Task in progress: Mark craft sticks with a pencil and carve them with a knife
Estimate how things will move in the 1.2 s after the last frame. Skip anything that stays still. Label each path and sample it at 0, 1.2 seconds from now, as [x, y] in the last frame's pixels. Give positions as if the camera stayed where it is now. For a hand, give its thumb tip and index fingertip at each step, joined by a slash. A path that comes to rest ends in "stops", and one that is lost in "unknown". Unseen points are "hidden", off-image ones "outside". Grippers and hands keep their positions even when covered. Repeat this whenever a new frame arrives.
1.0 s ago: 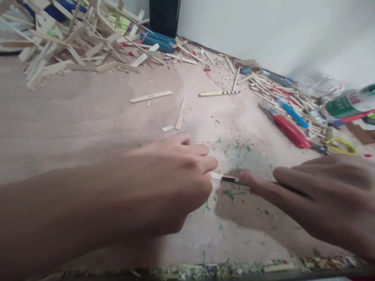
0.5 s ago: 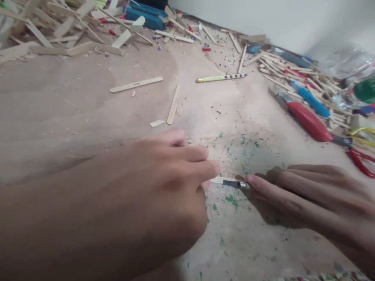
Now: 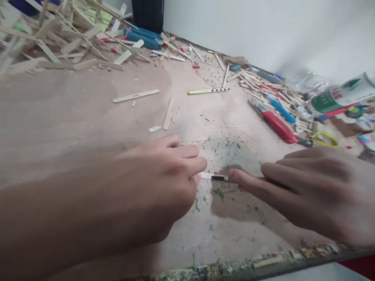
carving knife with olive handle: [226, 179] [239, 183]
wooden craft stick: [205, 176] [217, 182]
left hand: [174, 194]/[169, 208] [204, 229]/[230, 241]
right hand: [269, 193]/[235, 177] [261, 193]/[237, 182]

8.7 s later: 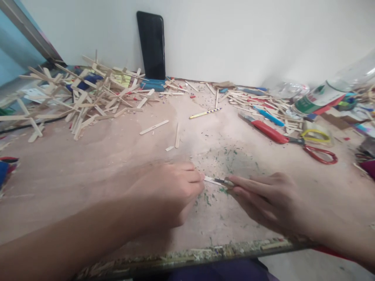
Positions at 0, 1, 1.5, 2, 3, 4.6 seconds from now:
carving knife with olive handle: [229, 184] [226, 181] [226, 180] [231, 163] [272, 144] [252, 160]
wooden craft stick: [209, 180] [208, 178] [209, 179] [213, 179] [220, 179] [217, 176]
right hand: [237, 191]/[226, 181] [236, 189]/[226, 179] [236, 186]/[226, 177] [244, 168]/[235, 167] [255, 147]/[249, 148] [235, 167]/[229, 171]

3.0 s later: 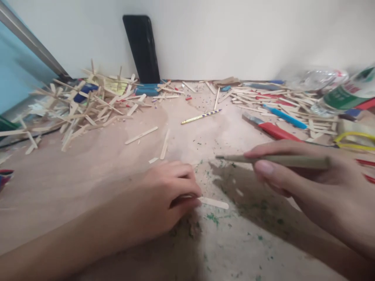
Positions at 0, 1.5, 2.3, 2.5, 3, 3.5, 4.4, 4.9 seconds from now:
carving knife with olive handle: [275, 161] [247, 182] [243, 179] [240, 179] [244, 181] [251, 188] [254, 194] [252, 177]
left hand: [195, 194]/[199, 203] [190, 186]/[193, 199] [192, 189]/[193, 199] [192, 189]/[193, 198] [190, 186]/[194, 198] [189, 187]/[192, 200] [192, 189]/[196, 198] [192, 192]/[193, 201]
right hand: [250, 164]/[245, 164] [222, 191]/[218, 193] [220, 183]/[218, 186] [217, 185]/[219, 190] [219, 193]/[215, 192] [220, 197]/[216, 192] [219, 199]/[220, 196] [234, 182]/[233, 183]

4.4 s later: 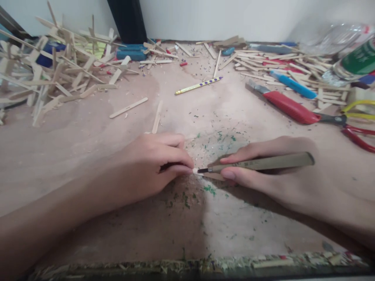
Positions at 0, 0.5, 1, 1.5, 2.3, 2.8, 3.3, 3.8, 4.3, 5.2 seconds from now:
carving knife with olive handle: [258, 164] [258, 145] [234, 157] [224, 161] [224, 162] [223, 165] [222, 166] [223, 167] [224, 167] [222, 171]
wooden craft stick: [204, 174] [202, 172] [200, 166] [199, 165] [196, 165] stops
left hand: [189, 164]/[193, 173] [190, 166]/[191, 175] [189, 164]/[194, 172] [191, 163]/[189, 171] [191, 164]/[185, 172] stops
right hand: [218, 172]/[219, 169] [237, 152]/[236, 154] [243, 158]/[225, 169] [236, 159]/[219, 165] [235, 160]/[214, 166] [235, 165]/[217, 176] [234, 170]/[222, 179] [234, 171]/[224, 181] [231, 171]/[214, 172] [247, 175]/[222, 177]

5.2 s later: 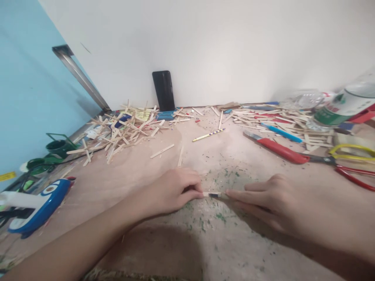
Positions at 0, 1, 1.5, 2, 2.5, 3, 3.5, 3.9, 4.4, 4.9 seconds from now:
carving knife with olive handle: [225, 197] [228, 197] [226, 196] [231, 196] [231, 203] [226, 200] [230, 199] [232, 198] [229, 198] [229, 199]
wooden craft stick: [207, 194] [207, 195] [208, 193] [212, 205] [210, 199] [210, 200] [211, 200] [212, 199] [210, 201] [210, 202]
left hand: [203, 194]/[198, 200] [204, 194]/[198, 199] [204, 194]/[198, 199] [213, 215]/[211, 198] [215, 222]/[215, 185] [217, 224]/[216, 185] stops
right hand: [240, 200]/[226, 203] [236, 201]/[225, 205] [235, 200]/[224, 201] [238, 199]/[223, 197] [239, 204]/[227, 207] [232, 204]/[218, 203] [238, 204]/[226, 208] [238, 205]/[222, 202] [237, 200]/[220, 198] [237, 201]/[220, 199]

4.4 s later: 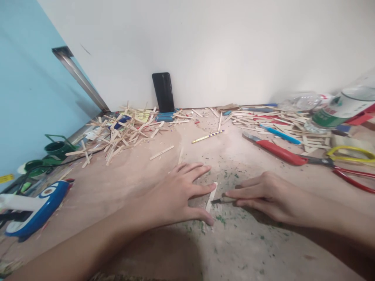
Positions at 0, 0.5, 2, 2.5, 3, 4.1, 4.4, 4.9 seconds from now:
carving knife with olive handle: [229, 200] [228, 201] [227, 189] [229, 186] [248, 158] [261, 184] [257, 190] [252, 192]
wooden craft stick: [210, 202] [209, 203] [209, 205] [209, 205] [210, 205] [222, 207] stops
right hand: [236, 201]/[219, 200] [236, 203]/[219, 201] [239, 194]/[225, 187] [239, 193]/[223, 191] [254, 162]/[248, 162] [235, 188]/[237, 197] [230, 198]/[229, 205] [226, 199]/[226, 202]

